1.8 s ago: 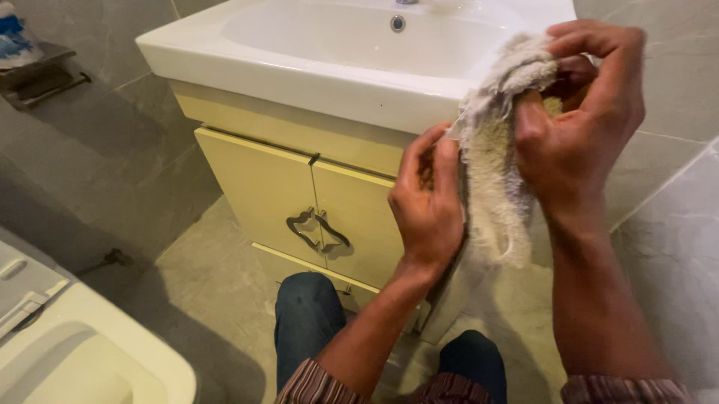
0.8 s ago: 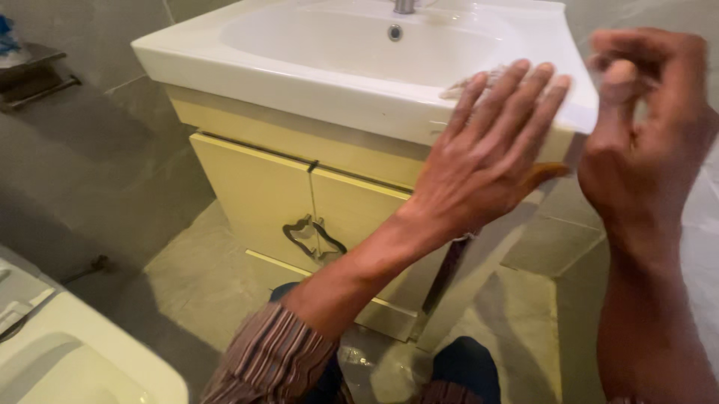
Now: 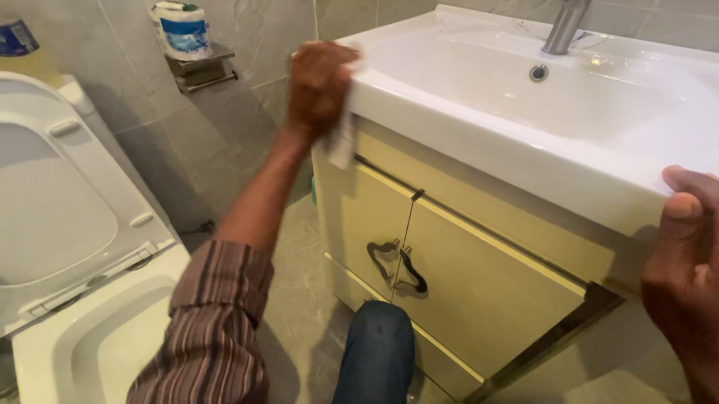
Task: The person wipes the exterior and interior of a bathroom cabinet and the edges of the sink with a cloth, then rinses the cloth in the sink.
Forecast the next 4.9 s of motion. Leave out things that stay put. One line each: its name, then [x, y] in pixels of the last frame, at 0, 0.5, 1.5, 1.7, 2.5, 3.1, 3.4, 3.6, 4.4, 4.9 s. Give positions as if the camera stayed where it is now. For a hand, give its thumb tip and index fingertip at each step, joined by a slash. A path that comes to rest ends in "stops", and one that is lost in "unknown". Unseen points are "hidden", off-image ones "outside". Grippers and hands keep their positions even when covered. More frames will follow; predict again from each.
white cleaning cloth: [343, 123] [314, 116] [297, 128] [294, 114] [487, 218] [314, 139] [340, 167] [400, 199] [563, 293] [410, 247]
left hand: [344, 69]/[354, 60] [275, 56]/[293, 81] [313, 132]/[291, 122] [325, 113]/[305, 100] [488, 241]/[500, 217] [314, 147]/[312, 136] [379, 190]/[379, 172] [413, 223]/[418, 198] [596, 336]/[597, 306] [431, 280]/[428, 251]
right hand: [677, 202]/[676, 187] [651, 198]/[652, 180] [654, 215]/[651, 183] [660, 207]/[661, 183] [671, 233]/[671, 203] [654, 230]/[652, 197] [651, 224]/[646, 195] [660, 228]/[642, 199] [685, 239]/[679, 216] [653, 247]/[646, 211]

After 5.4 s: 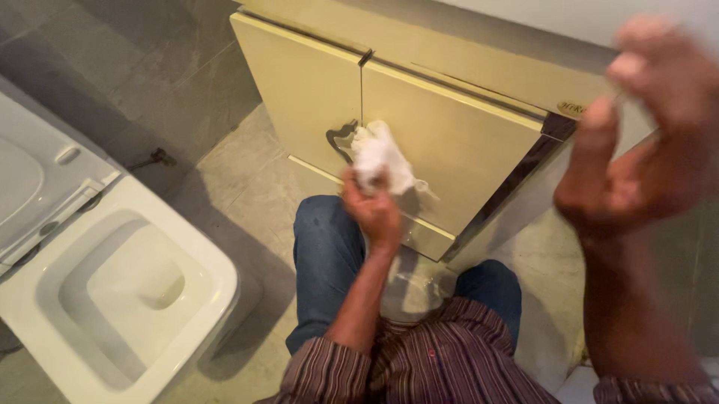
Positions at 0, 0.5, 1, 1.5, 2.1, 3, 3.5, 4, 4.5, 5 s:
white cleaning cloth: [382, 157] [444, 160] [367, 186] [324, 142] [345, 145] [396, 131] [378, 200] [314, 169] [369, 192] [367, 202]
left hand: [382, 169]/[369, 160] [474, 181]/[478, 163] [391, 178]/[367, 176] [351, 153]/[330, 149] [351, 146]/[340, 150] [408, 143]/[394, 131] [370, 189]/[354, 187] [311, 169]/[317, 160] [376, 202]/[355, 194] [373, 206]/[354, 206]
right hand: [609, 96]/[627, 60] [558, 170]/[558, 162] [521, 234]/[521, 224] [446, 217]/[443, 208] [471, 235]/[469, 224] [489, 244]/[486, 236] [456, 245]/[453, 237] [454, 244]/[449, 236] [447, 246]/[444, 239] [475, 257]/[473, 252]

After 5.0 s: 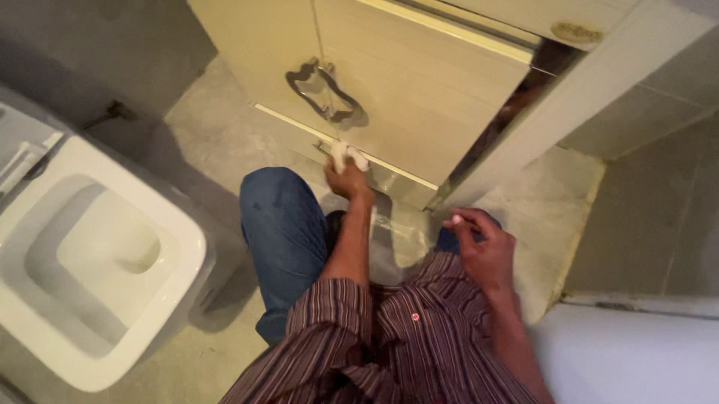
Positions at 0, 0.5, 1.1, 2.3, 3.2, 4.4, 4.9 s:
white cleaning cloth: [347, 155] [449, 201] [435, 225] [373, 180] [442, 214] [580, 49] outside
left hand: [354, 159]/[333, 159] [454, 201]/[441, 196] [413, 200]/[396, 191] [374, 177]/[370, 179] [441, 199]/[448, 202] [570, 101]/[554, 90] outside
right hand: [456, 216]/[454, 210] [463, 214]/[469, 203] [443, 219]/[454, 216] [406, 212]/[403, 210] [456, 214]/[452, 212] [576, 180]/[612, 145] unknown

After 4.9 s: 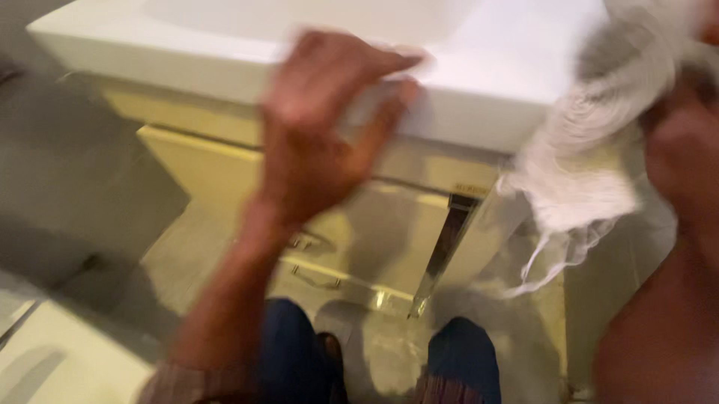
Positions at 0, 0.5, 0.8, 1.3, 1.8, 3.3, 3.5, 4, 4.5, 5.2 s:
white cleaning cloth: [503, 64] outside outside outside outside outside outside outside outside outside
left hand: [418, 94]/[423, 82] [370, 55]/[350, 56] [349, 28]/[333, 12] outside outside outside outside outside outside outside

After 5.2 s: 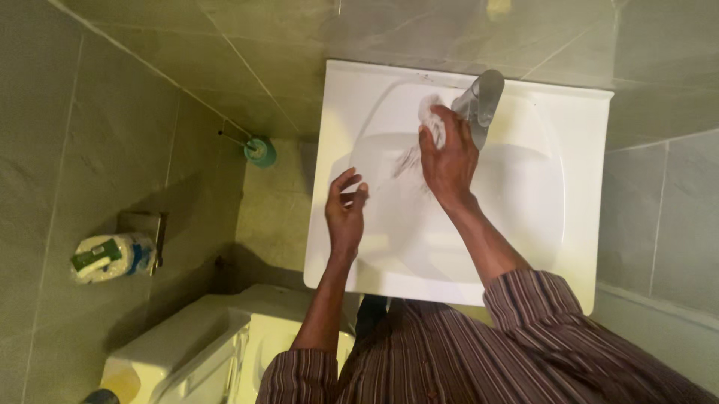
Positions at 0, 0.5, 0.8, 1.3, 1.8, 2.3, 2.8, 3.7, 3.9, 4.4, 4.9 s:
white cleaning cloth: [430, 119] [366, 93] [343, 68] [302, 194] [344, 286] [362, 222] [354, 281] [491, 281] [469, 252] [450, 183] [457, 172]
left hand: [367, 186]/[357, 169] [327, 176]/[311, 166] [328, 178]/[312, 167] [259, 225]/[273, 216] [307, 285]/[303, 275] [326, 280]/[309, 276] [310, 283]/[308, 277] [479, 258]/[500, 249] [460, 227]/[473, 223] [450, 162]/[456, 164] [441, 167]/[451, 170]
right hand: [424, 133]/[436, 114] [370, 111]/[367, 95] [359, 97]/[334, 82] [317, 201]/[304, 196] [356, 286]/[346, 292] [378, 217]/[375, 195] [351, 305]/[351, 292] [533, 216]/[525, 211] [512, 134]/[501, 131] [512, 141]/[505, 139] [476, 165]/[470, 160]

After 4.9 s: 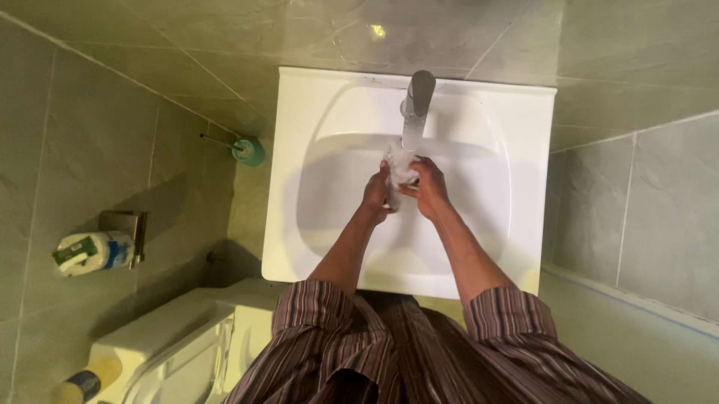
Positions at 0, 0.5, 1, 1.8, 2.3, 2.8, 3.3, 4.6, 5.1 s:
white cleaning cloth: [400, 168] [394, 165] [395, 164] [400, 167] [397, 164] [405, 206] [433, 227] [424, 226] [424, 220]
left hand: [386, 165]/[398, 167] [380, 165]/[387, 161] [383, 149]/[392, 147] [397, 141]/[406, 140] [391, 151]/[388, 150] [399, 206]/[390, 203] [426, 230]/[433, 215] [421, 234]/[416, 227] [417, 221]/[416, 206]
right hand: [413, 162]/[410, 157] [408, 159]/[409, 145] [404, 147]/[404, 164] [405, 146]/[408, 156] [424, 159]/[410, 122] [422, 213]/[423, 199] [449, 211]/[439, 197] [429, 237]/[434, 223] [417, 238]/[424, 237]

